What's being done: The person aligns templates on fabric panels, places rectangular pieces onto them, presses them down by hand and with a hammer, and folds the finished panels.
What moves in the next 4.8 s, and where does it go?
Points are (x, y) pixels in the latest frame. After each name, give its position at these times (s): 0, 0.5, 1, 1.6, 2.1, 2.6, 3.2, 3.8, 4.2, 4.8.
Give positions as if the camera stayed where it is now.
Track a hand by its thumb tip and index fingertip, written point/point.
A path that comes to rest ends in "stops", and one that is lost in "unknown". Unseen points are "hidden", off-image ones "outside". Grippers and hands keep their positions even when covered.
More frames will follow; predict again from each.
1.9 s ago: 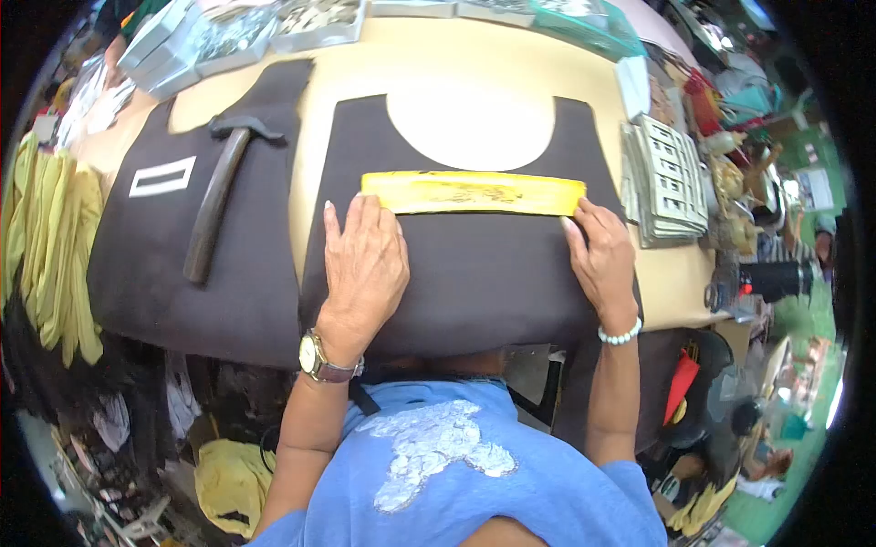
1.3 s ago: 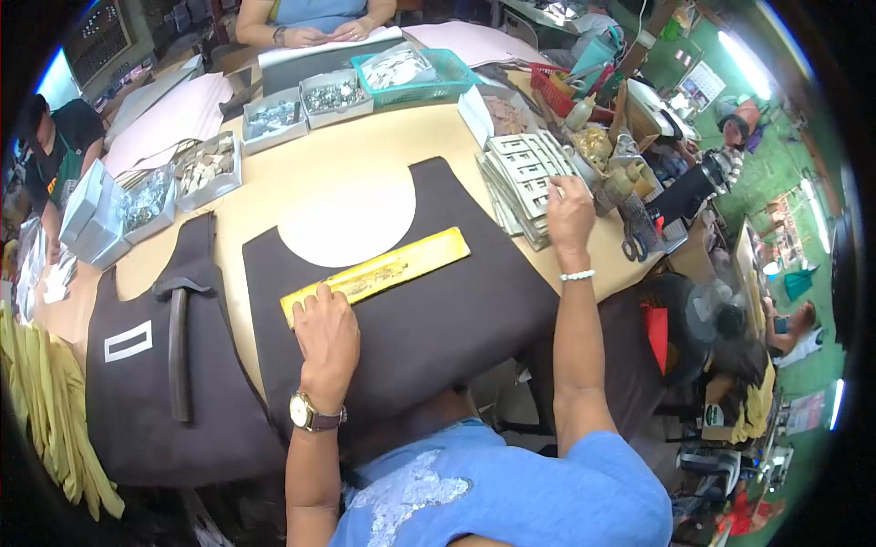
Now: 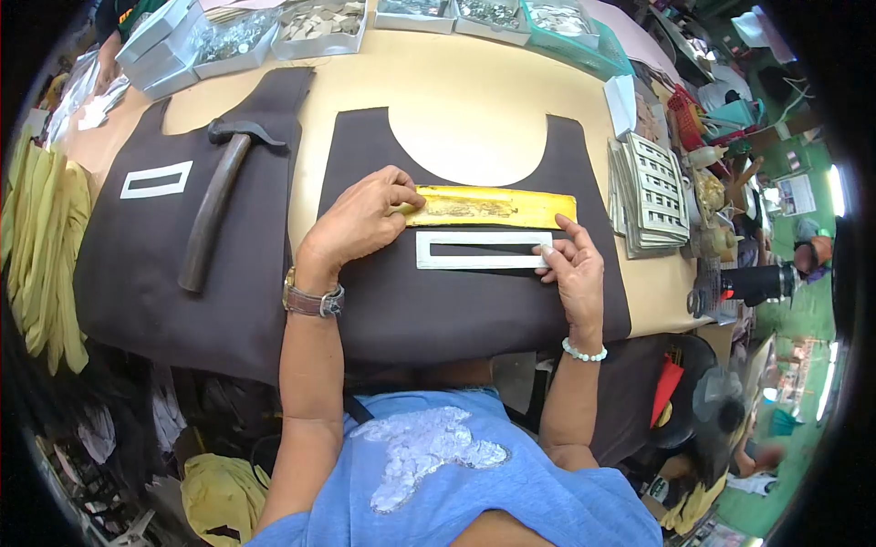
yellow template strip: (479, 206) (481, 207) (483, 207) (484, 208) (477, 201) (477, 201) (477, 201) (477, 201) (477, 198) (457, 95)
left hand: (398, 214)/(416, 201) (409, 238)/(417, 201) (410, 239)/(419, 200) (412, 238)/(421, 202) (407, 274)/(425, 250) (402, 277)/(424, 249) (393, 279)/(424, 249) (410, 289)/(412, 257) (392, 257)/(371, 212) (388, 258)/(363, 221)
right hand: (545, 246)/(554, 219) (539, 242)/(552, 218) (546, 248)/(565, 224) (542, 247)/(554, 227) (523, 250)/(519, 227) (509, 256)/(508, 218) (444, 284)/(443, 243) (551, 276)/(555, 244) (507, 221)/(509, 191) (576, 234)/(597, 231)

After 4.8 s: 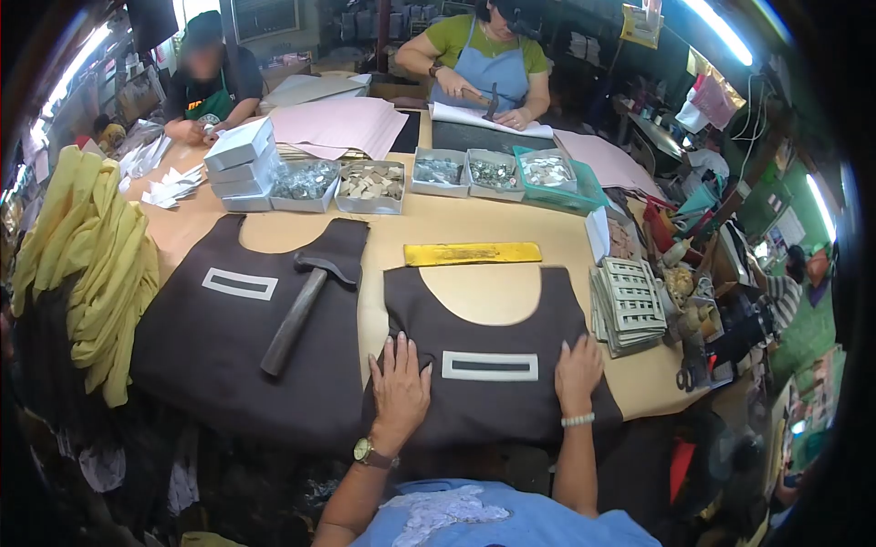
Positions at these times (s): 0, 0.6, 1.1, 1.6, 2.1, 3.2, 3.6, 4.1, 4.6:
white rectangular frame piece: (490, 366) (282, 484) (107, 293) (127, 371) hidden (223, 248) (235, 269) (236, 272) (231, 278)
dark brown fabric panel: (490, 395) (315, 506) (202, 427) (210, 412) hidden (252, 342) (257, 352) (255, 356) (253, 362)
left hand: (427, 370)/(410, 343) (184, 513)/(165, 486) (55, 273)/(53, 243) (101, 387)/(90, 373) unknown
right hand: (565, 346)/(581, 341) (429, 483)/(401, 436) (215, 371)/(208, 314) (242, 403)/(233, 352) outside/(114, 515) (319, 274)/(325, 238) (328, 274)/(332, 243) (337, 265)/(343, 233) (334, 281)/(342, 248)

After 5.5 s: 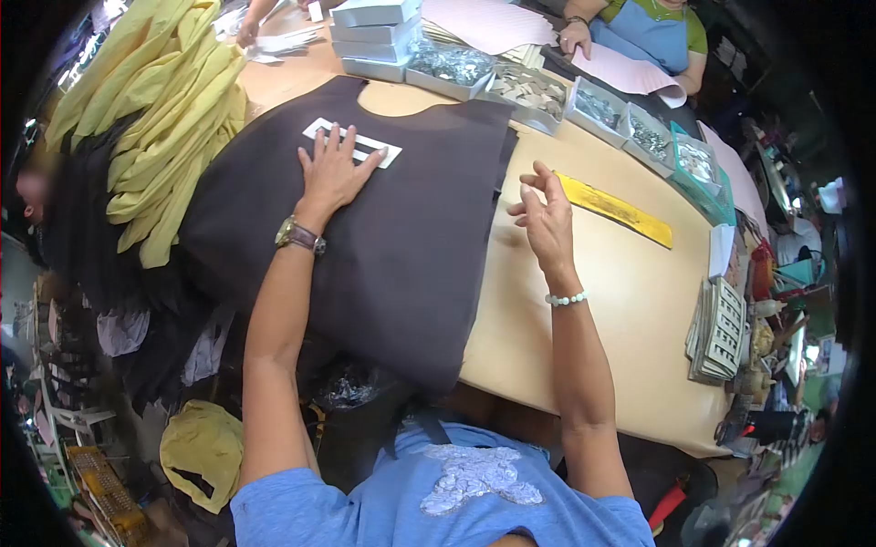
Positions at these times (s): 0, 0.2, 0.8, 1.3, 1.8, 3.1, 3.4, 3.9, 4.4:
dark brown fabric panel: hidden hidden hidden hidden hidden (632, 505) (631, 502) (685, 481) (648, 366)
hammer: hidden hidden (505, 182) (513, 220) (465, 177) (406, 210) stops
right hand: (523, 187)/(530, 169) (507, 205)/(513, 198) (514, 196)/(516, 189) (586, 204)/(589, 193) (533, 175)/(535, 170) (647, 460)/(660, 466) (645, 453)/(652, 449) (727, 490)/(729, 471) (672, 323)/(679, 295)

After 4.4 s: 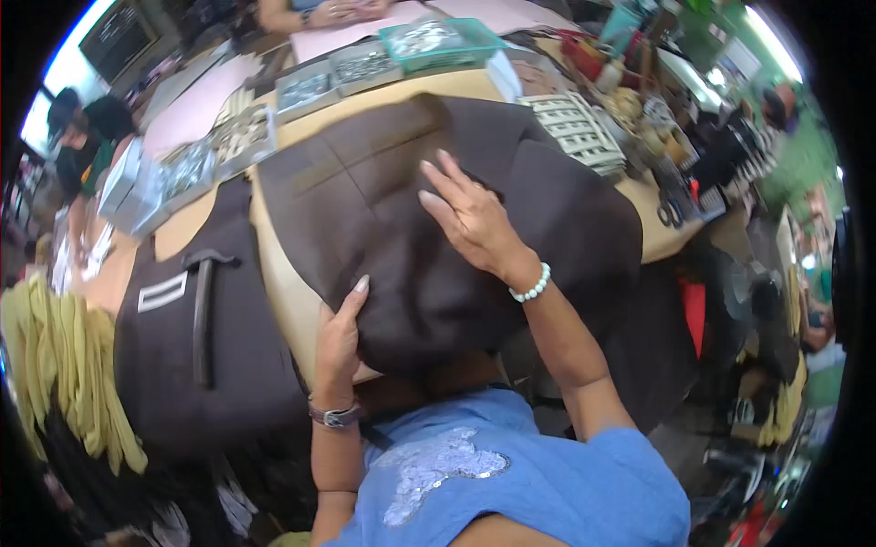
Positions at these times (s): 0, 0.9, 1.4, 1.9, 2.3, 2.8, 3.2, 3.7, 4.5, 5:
yellow template strip: (364, 149) (364, 149) (358, 145) (413, 256) (419, 247) stops
dark brown fabric panel: (452, 253) (431, 291) stops
left hand: (362, 280)/(358, 265) (456, 330)/(422, 280) (456, 330)/(418, 279) (405, 316)/(346, 270) (359, 299)/(323, 266) (354, 299)/(329, 270) (355, 300)/(336, 274) unknown
right hand: (425, 201)/(427, 167) (434, 186)/(438, 162) (360, 143)/(378, 132) (482, 226)/(497, 199) (522, 222)/(528, 205) (525, 224)/(530, 203) (518, 225)/(519, 215) (516, 226)/(517, 218) (510, 230)/(512, 222) (495, 222)/(510, 223)

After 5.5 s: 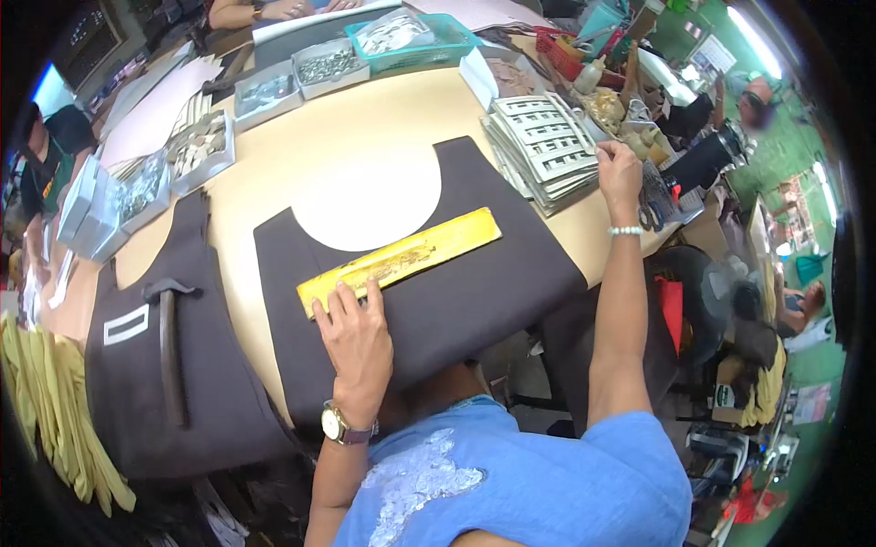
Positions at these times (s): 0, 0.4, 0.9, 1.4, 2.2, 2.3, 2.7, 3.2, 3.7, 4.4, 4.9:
yellow template strip: (401, 258) (401, 259) (402, 259) (387, 264) (398, 259) (399, 258) (404, 256) (399, 257) (399, 257) (399, 257) (358, 182)
white rectangular frame piece: hidden (570, 110) (478, 200) (406, 298) (408, 295) (407, 294) (405, 295) (413, 297) (418, 299) (400, 292) (400, 292)
left hand: (368, 312)/(367, 279) (367, 309)/(367, 279) (328, 289)/(326, 259) (344, 317)/(320, 254) (350, 321)/(328, 254) (349, 321)/(329, 254) (348, 318)/(338, 266) (348, 352)/(368, 317) (341, 354)/(369, 321) (344, 360)/(356, 332) (315, 341)/(276, 316)
right hand: (598, 148)/(599, 147) (593, 145)/(600, 143) (544, 205)/(550, 165) (464, 267)/(474, 233) (473, 266)/(487, 235) (472, 264)/(487, 235) (469, 272)/(467, 251) (341, 369)/(352, 311) (489, 270)/(503, 236) (475, 297)/(478, 278) (373, 191)/(368, 169)

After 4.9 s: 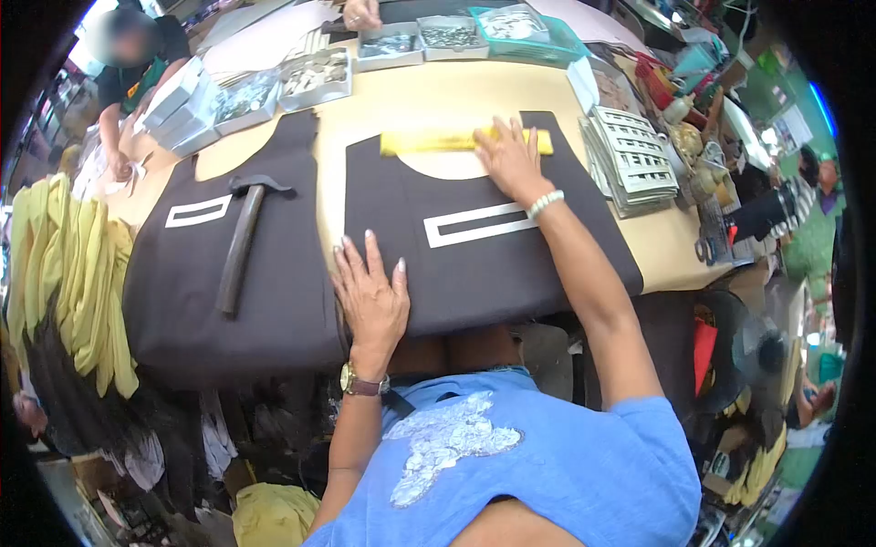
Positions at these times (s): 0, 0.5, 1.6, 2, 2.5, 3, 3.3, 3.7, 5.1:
yellow template strip: (465, 141) (462, 106) stops
white rectangular frame piece: (483, 222) (487, 250) (153, 208) (187, 204) (189, 215) (195, 210) stops
dark brown fabric panel: (486, 260) (498, 277) (239, 330) (261, 292) (251, 281) (248, 285) stops
hammer: (241, 241) (241, 241) hidden hidden hidden hidden hidden hidden (319, 207)
left hand: (398, 263)/(368, 229) (415, 286)/(408, 258) (109, 230)/(100, 217) (158, 230)/(146, 209) (177, 227)/(163, 223) (185, 216)/(165, 204) (220, 200)/(193, 192) (221, 187)/(193, 181) (230, 197)/(199, 191)
right hand: (479, 151)/(477, 132) (596, 239)/(607, 235) (252, 198)/(275, 135) (277, 191)/(309, 140) (291, 193)/(316, 153) (292, 198)/(311, 156) (301, 199)/(311, 153) (302, 190)/(317, 151) (354, 133)/(361, 92)

